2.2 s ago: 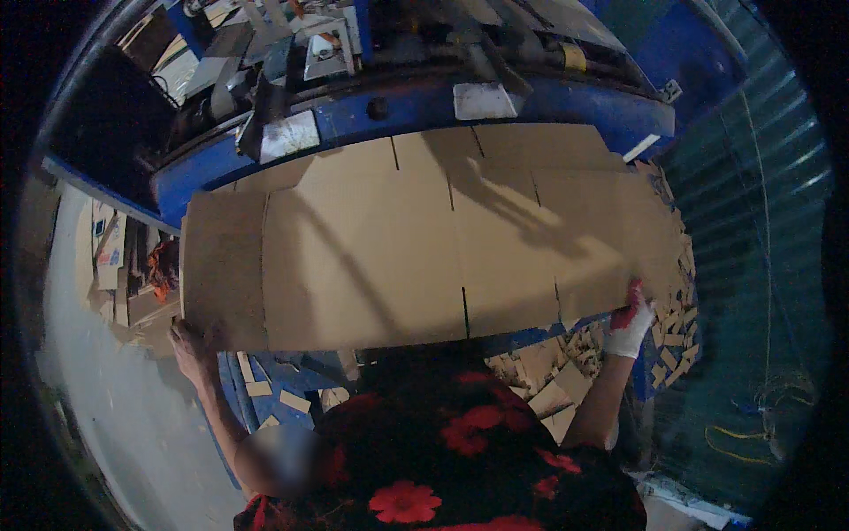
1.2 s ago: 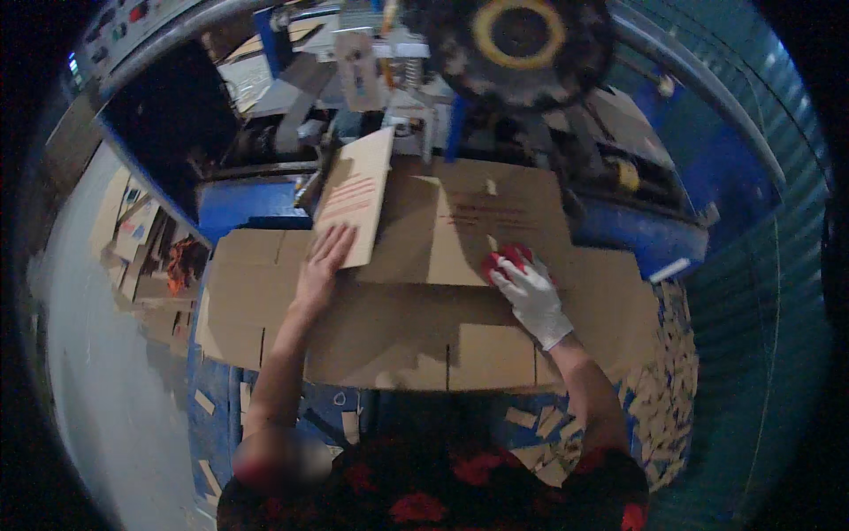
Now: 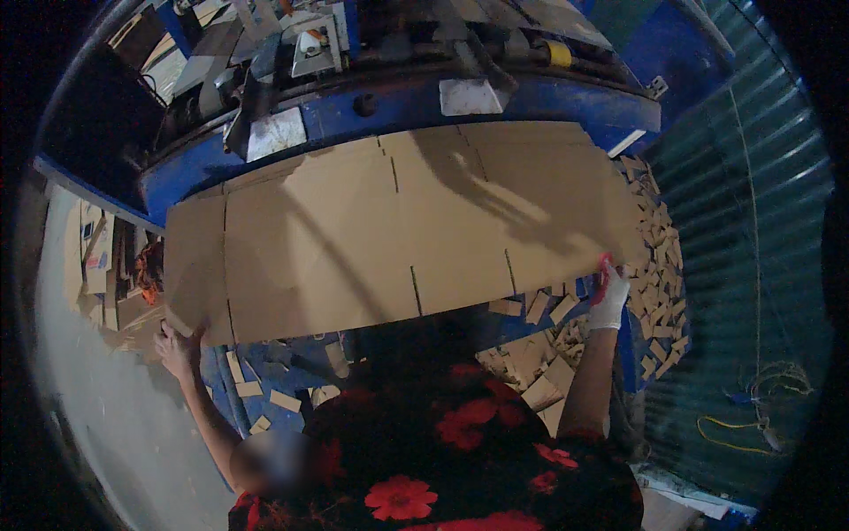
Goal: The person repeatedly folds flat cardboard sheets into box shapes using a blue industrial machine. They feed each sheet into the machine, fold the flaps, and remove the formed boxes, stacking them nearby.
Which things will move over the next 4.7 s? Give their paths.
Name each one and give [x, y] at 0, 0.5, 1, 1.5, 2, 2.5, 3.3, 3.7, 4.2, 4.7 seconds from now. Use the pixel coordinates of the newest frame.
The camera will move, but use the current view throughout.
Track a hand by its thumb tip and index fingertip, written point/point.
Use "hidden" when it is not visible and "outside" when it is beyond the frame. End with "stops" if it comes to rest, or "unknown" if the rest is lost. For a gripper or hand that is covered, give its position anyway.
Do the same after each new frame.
brown cardboard box blank with red print: [398, 242] [348, 238] [379, 188] [369, 89] hidden hidden hidden hidden hidden hidden
brown cardboard box blank with red print: hidden [545, 192] [545, 192] [545, 192] [373, 219] [408, 254] [372, 146] [352, 78] hidden hidden
brown cardboard box blank with red print: hidden hidden hidden hidden hidden [418, 148] [418, 148] [418, 148] [356, 222] [377, 246]
left hand: [193, 329]/[165, 325] [203, 303]/[194, 293] [267, 274]/[254, 232] [283, 127]/[282, 99] [207, 297]/[192, 290] [193, 326]/[173, 325] [285, 225]/[269, 190] [290, 130]/[286, 104] [212, 293]/[181, 291] [224, 326]/[195, 328]
right hand: [608, 259]/[613, 255] [447, 314]/[434, 278] [481, 241]/[455, 222] [447, 108]/[425, 92] [553, 210]/[585, 182] [624, 281]/[624, 270] [459, 214]/[436, 202] [443, 113]/[417, 104] [538, 216]/[546, 180] [600, 276]/[596, 266]

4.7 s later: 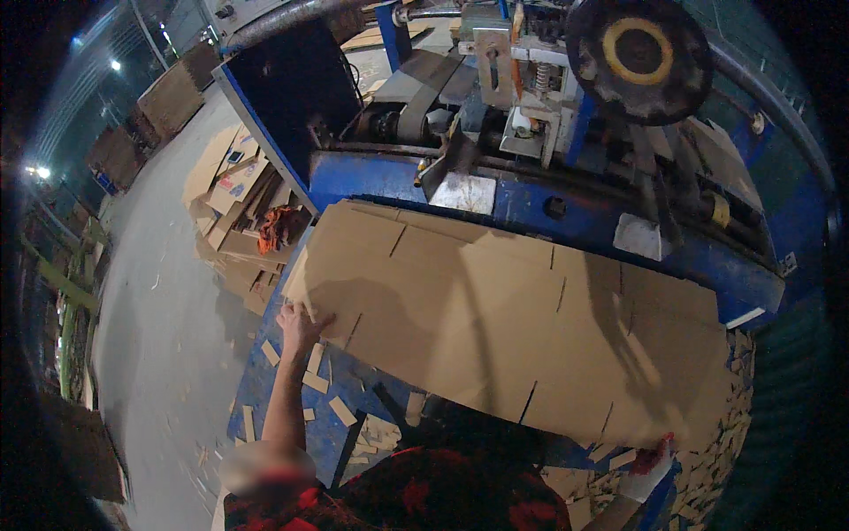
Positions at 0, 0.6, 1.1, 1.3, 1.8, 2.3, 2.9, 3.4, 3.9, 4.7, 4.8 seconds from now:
brown cardboard box blank with red print: [504, 332] [511, 338] [506, 346] [528, 316] [549, 224] hidden hidden hidden hidden hidden hidden
brown cardboard box blank with red print: hidden hidden [367, 269] [367, 269] [367, 269] [367, 269] [534, 348] [507, 333] [547, 291] hidden hidden
left hand: [331, 322]/[302, 306] [309, 323]/[289, 319] [388, 365]/[392, 335] [408, 337]/[418, 302] [447, 242]/[456, 213] [435, 229]/[433, 208] [308, 314]/[280, 297] [321, 322]/[317, 296] [414, 305]/[422, 270] [408, 229]/[405, 220] [343, 273]/[330, 257]
right hand: [671, 442]/[672, 431] [670, 455]/[676, 427] [580, 436]/[582, 409] [593, 400]/[583, 372] [623, 290]/[606, 265] [654, 255]/[658, 235] [676, 441]/[695, 447] [614, 420]/[635, 395] [603, 376]/[593, 350] [659, 265]/[678, 233] [673, 328]/[709, 308]

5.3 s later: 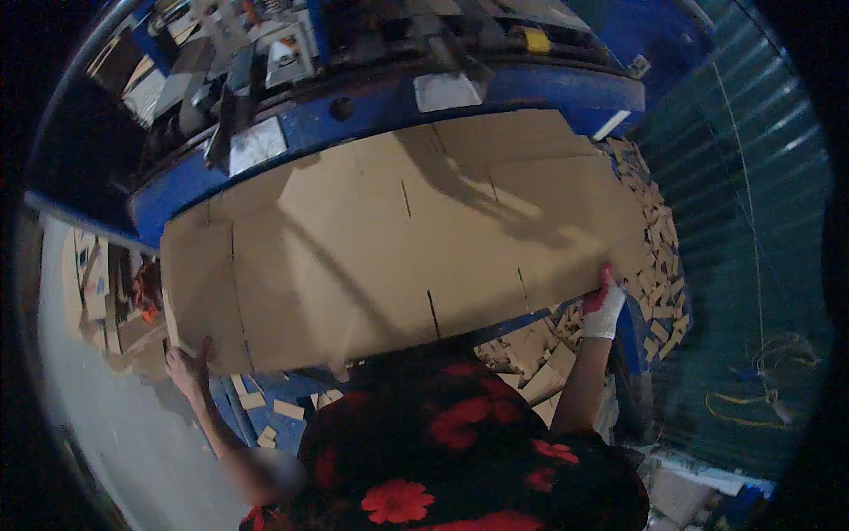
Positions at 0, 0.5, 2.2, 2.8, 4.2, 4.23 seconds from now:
brown cardboard box blank with red print: [398, 263] [376, 242] hidden hidden hidden hidden
brown cardboard box blank with red print: hidden [200, 275] [330, 243] [327, 245] hidden hidden
left hand: [201, 346]/[173, 343] [268, 326]/[254, 295] [223, 332]/[197, 341] [192, 329]/[168, 339] [150, 111]/[136, 99] [115, 109]/[99, 100]
right hand: [610, 269]/[625, 263] [458, 308]/[439, 289] [595, 257]/[600, 249] [435, 299]/[417, 280] [504, 136]/[502, 113] [520, 153]/[518, 129]

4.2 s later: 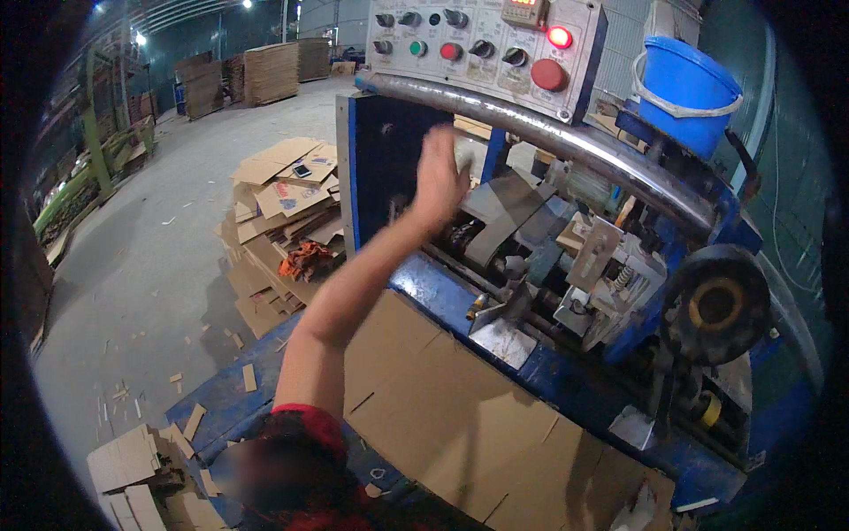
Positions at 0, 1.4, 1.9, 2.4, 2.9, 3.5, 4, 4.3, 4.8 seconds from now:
brown cardboard box blank with red print: [478, 431] [527, 459] [493, 437] [445, 406] [509, 458] [552, 399] hidden hidden hidden
brown cardboard box blank with red print: hidden hidden hidden hidden [486, 456] [486, 456] [486, 456] [493, 453] [496, 484]
left hand: [473, 189]/[473, 165] [410, 58]/[412, 43] [320, 341]/[309, 315] [378, 373]/[369, 362] [383, 443]/[392, 424] [462, 382]/[485, 357] [498, 340]/[514, 329] [337, 344]/[324, 321] [309, 351]/[296, 317]
right hand: [627, 496]/[643, 478] outside outside [555, 461]/[576, 442] outside [561, 462]/[561, 448] [625, 411]/[637, 399] outside/[599, 526] outside

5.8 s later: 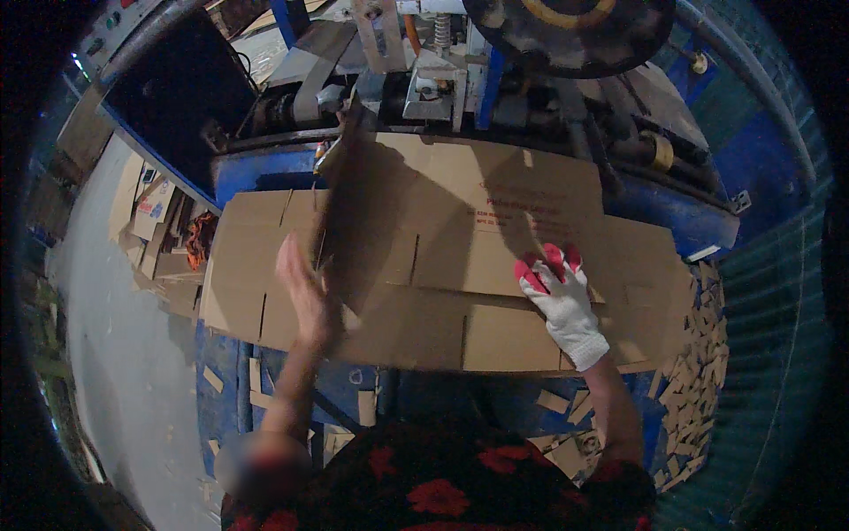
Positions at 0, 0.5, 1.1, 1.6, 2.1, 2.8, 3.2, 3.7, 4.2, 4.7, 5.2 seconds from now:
brown cardboard box blank with red print: [458, 219] [451, 213] [448, 214] [450, 218] [470, 203] hidden hidden hidden hidden hidden hidden
brown cardboard box blank with red print: [444, 325] [444, 325] [444, 325] [444, 325] [444, 325] [444, 325] [471, 272] [465, 276] [457, 285] [464, 300] [473, 179]
left hand: [344, 271]/[314, 237] [397, 265]/[404, 240] [374, 241]/[378, 241] [335, 354]/[337, 349] [344, 264]/[365, 215] [343, 189]/[351, 164] [215, 282]/[212, 286] [177, 280]/[175, 273] [212, 319]/[208, 303] [322, 339]/[320, 306] [379, 215]/[385, 178]
right hand: [543, 298]/[522, 280] [544, 297]/[519, 277] [542, 294]/[526, 279] [554, 295]/[535, 281] [557, 281]/[532, 263] [598, 238]/[604, 214] [681, 349]/[691, 349] [698, 342]/[698, 336] [664, 351]/[667, 334] [548, 386]/[539, 356] [561, 244]/[540, 217]

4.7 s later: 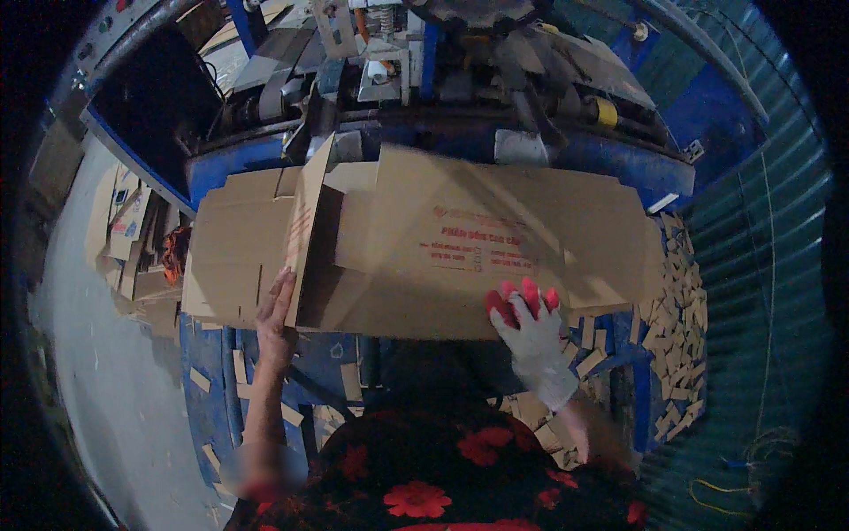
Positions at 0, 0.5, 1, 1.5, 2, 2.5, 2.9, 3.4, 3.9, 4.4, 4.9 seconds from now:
brown cardboard box blank with red print: [427, 252] [423, 145] [333, 57] hidden hidden hidden hidden hidden hidden hidden hidden
brown cardboard box blank with red print: [239, 259] [239, 259] [239, 259] [389, 278] [405, 275] [430, 189] [422, 120] hidden hidden hidden hidden
brown cardboard box blank with red print: hidden hidden hidden hidden hidden [409, 265] [409, 265] [409, 265] [422, 281] [394, 279] [428, 210]
left hand: [299, 308]/[294, 272] [342, 191]/[345, 156] [317, 195]/[308, 169] [239, 323]/[215, 322] [267, 332]/[249, 301] [326, 245]/[323, 200] [340, 157]/[345, 126] [252, 241]/[231, 228] [215, 314]/[184, 307] [219, 324]/[203, 302] [316, 263]/[312, 223]
right hand: [522, 329]/[507, 298] [514, 199]/[490, 176] [547, 168]/[548, 142] [632, 331]/[663, 324] [561, 347]/[564, 322] [509, 259]/[489, 239] [499, 164]/[479, 147] [564, 217]/[568, 189] [632, 347]/[644, 343] [526, 366]/[533, 335] [505, 281]/[487, 264]

